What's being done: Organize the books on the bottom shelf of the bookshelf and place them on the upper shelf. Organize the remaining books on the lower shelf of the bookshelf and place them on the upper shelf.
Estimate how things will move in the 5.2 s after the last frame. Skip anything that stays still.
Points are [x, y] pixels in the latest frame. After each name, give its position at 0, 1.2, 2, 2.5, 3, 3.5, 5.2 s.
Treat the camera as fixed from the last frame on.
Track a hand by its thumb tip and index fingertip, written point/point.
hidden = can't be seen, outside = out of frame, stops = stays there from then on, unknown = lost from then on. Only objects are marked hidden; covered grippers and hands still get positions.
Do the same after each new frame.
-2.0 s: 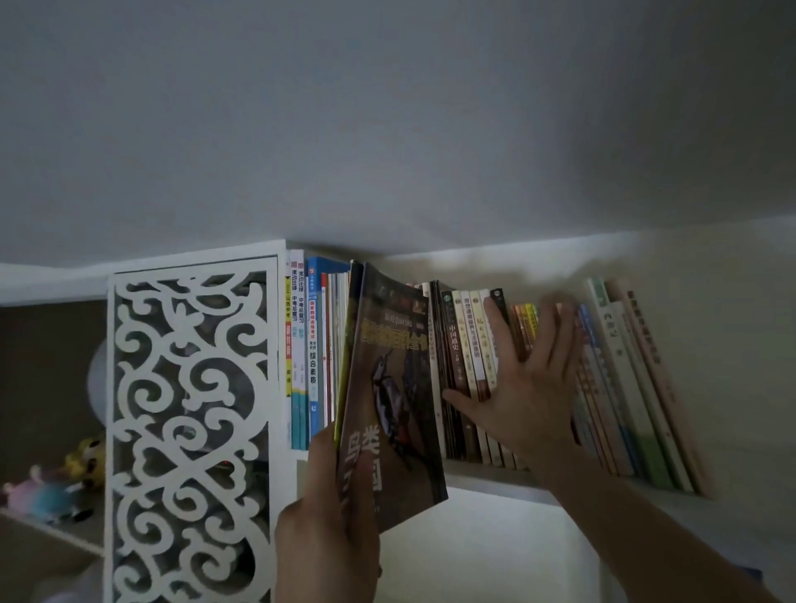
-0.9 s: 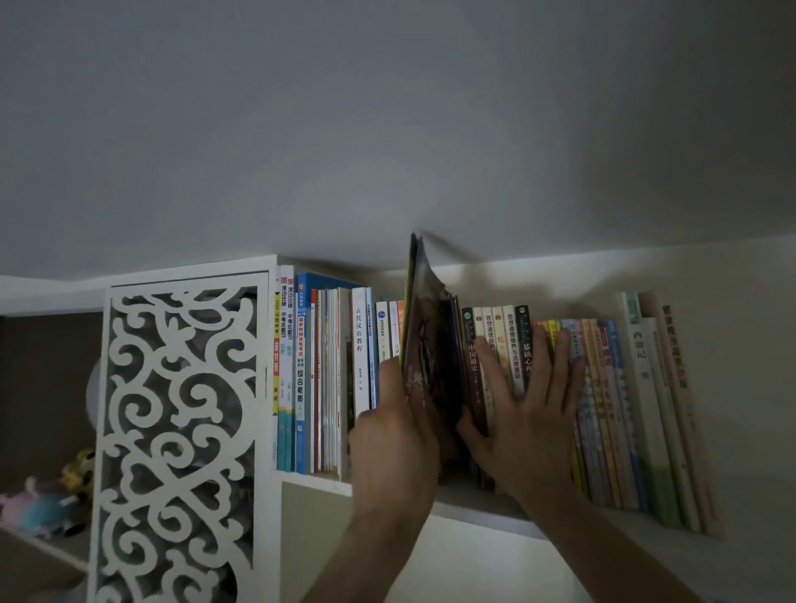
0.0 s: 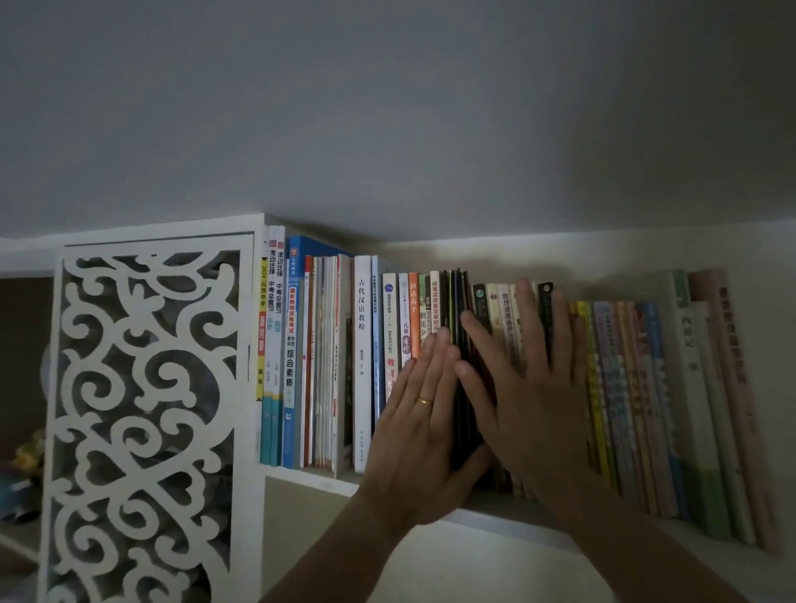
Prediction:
left hand: [491, 430]/[452, 351] [458, 448]/[443, 389] outside outside outside outside unknown
right hand: [467, 359]/[482, 311] [436, 387]/[457, 326] outside outside outside outside outside

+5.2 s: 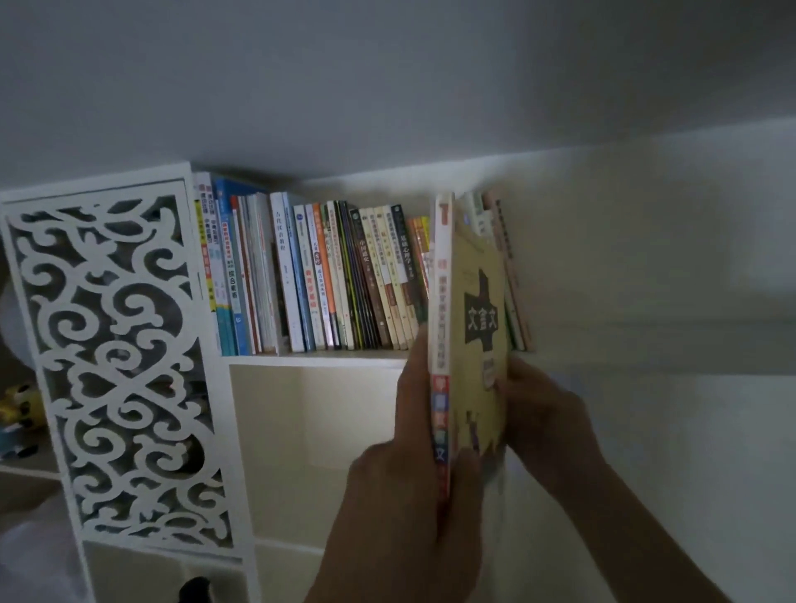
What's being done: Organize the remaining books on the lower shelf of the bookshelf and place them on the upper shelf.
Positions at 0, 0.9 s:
yellow book with black cross design: [466, 342] [573, 263]
left hand: [490, 435]/[431, 318] [572, 279]/[562, 243]
right hand: [484, 390]/[467, 360] [557, 267]/[552, 254]

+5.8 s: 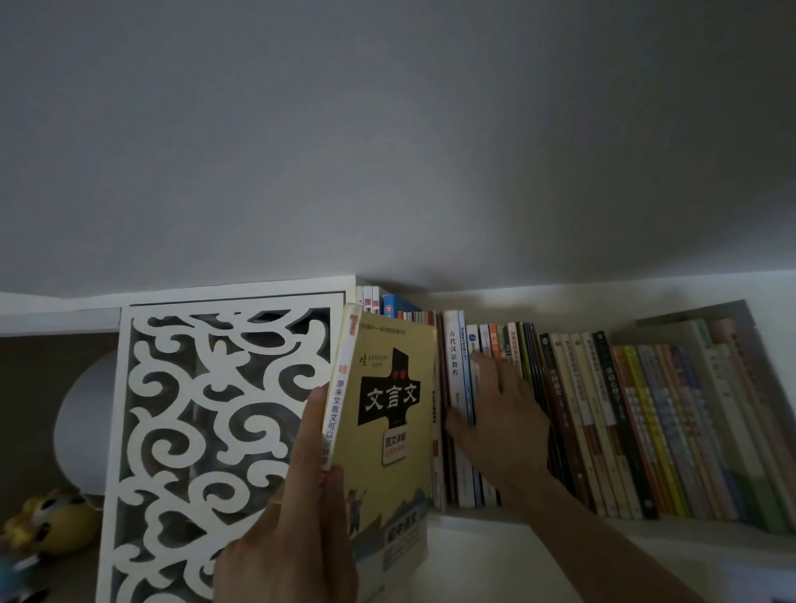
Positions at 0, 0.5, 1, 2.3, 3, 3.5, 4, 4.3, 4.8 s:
yellow book with black cross design: hidden hidden hidden [374, 392] [388, 388] [397, 386] [393, 381] [410, 384] [409, 377]

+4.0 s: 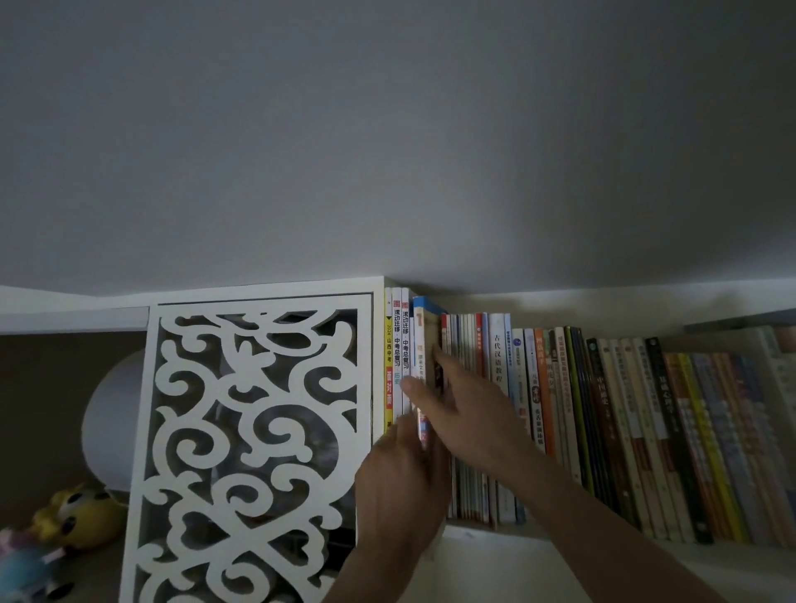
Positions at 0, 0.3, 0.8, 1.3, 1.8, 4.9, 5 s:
yellow book with black cross design: [424, 385] [441, 390] [438, 382] [437, 400] stops
large thin gray-green booklet: [750, 321] [750, 321] [750, 321] [750, 321] [750, 321] hidden [462, 438]
left hand: [435, 423]/[431, 428] [448, 421]/[426, 411] [469, 427]/[420, 380] [440, 493]/[435, 423] outside/[751, 402] unknown
right hand: [404, 376]/[409, 349] [427, 389]/[429, 380] [435, 387]/[457, 419] [616, 450]/[624, 465] outside [494, 409]/[528, 349] [493, 409]/[528, 349]

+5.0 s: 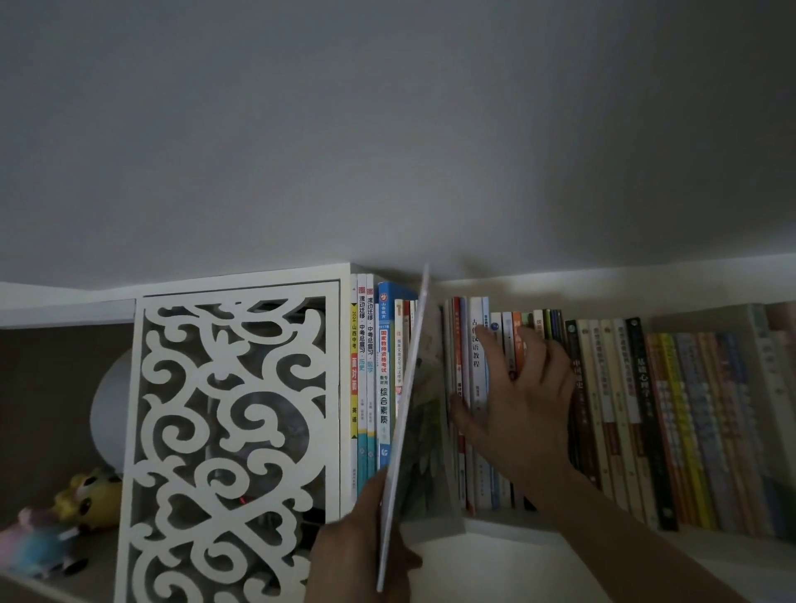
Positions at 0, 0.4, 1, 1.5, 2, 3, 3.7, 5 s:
large thin gray-green booklet: [417, 423] [442, 379] [438, 375] [438, 377] [444, 394] stops
white and green paperback: [774, 404] [774, 404] [774, 404] [774, 404] [774, 404] [774, 404] [787, 418] outside
pale pink paperback: [786, 323] [786, 323] [786, 323] [786, 323] [786, 323] outside outside outside
left hand: [434, 532]/[409, 447] [454, 452]/[446, 423] [448, 480]/[437, 431] [456, 521]/[440, 429] [491, 462]/[464, 409] outside/[784, 396] outside/[776, 402] outside
right hand: [454, 395]/[493, 333] [461, 373]/[479, 346] [435, 395]/[444, 369] [428, 387]/[438, 407] [516, 398]/[537, 434] outside outside outside

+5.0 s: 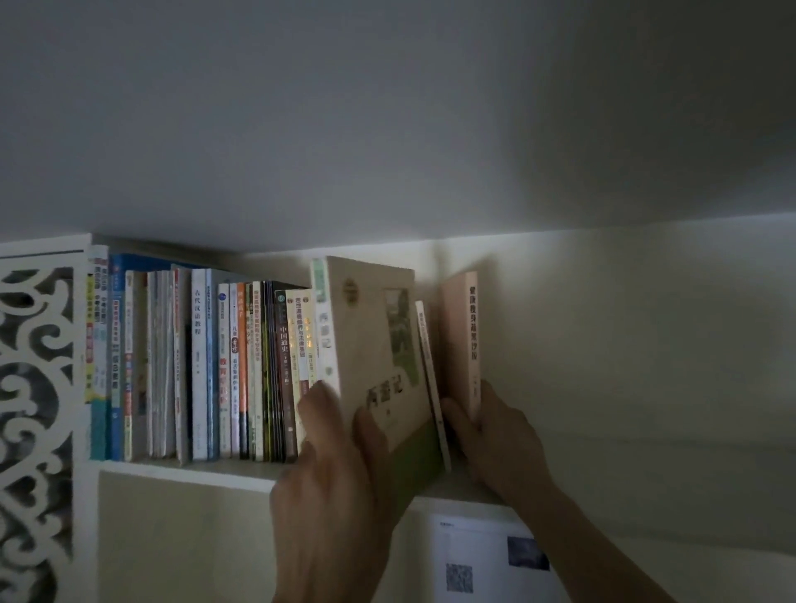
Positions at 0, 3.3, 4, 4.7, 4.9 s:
white and green paperback: [367, 385] [284, 350] [345, 338] [362, 341] [375, 339]
pale pink paperback: [465, 361] [146, 350] [294, 333] [326, 336] [345, 334]
slim white paperback: [433, 385] [485, 333] [449, 340] [439, 337] [444, 333]
set of small colorful books: hidden [450, 368] [419, 368] [414, 362] [417, 358]
left hand: [363, 410]/[346, 407] [323, 419]/[281, 357] [380, 406]/[342, 347] [375, 405]/[346, 365] [403, 435]/[361, 379]
right hand: [444, 398]/[456, 386] [381, 382]/[473, 309] [362, 393]/[446, 308] [355, 384]/[436, 309] [352, 380]/[448, 310]

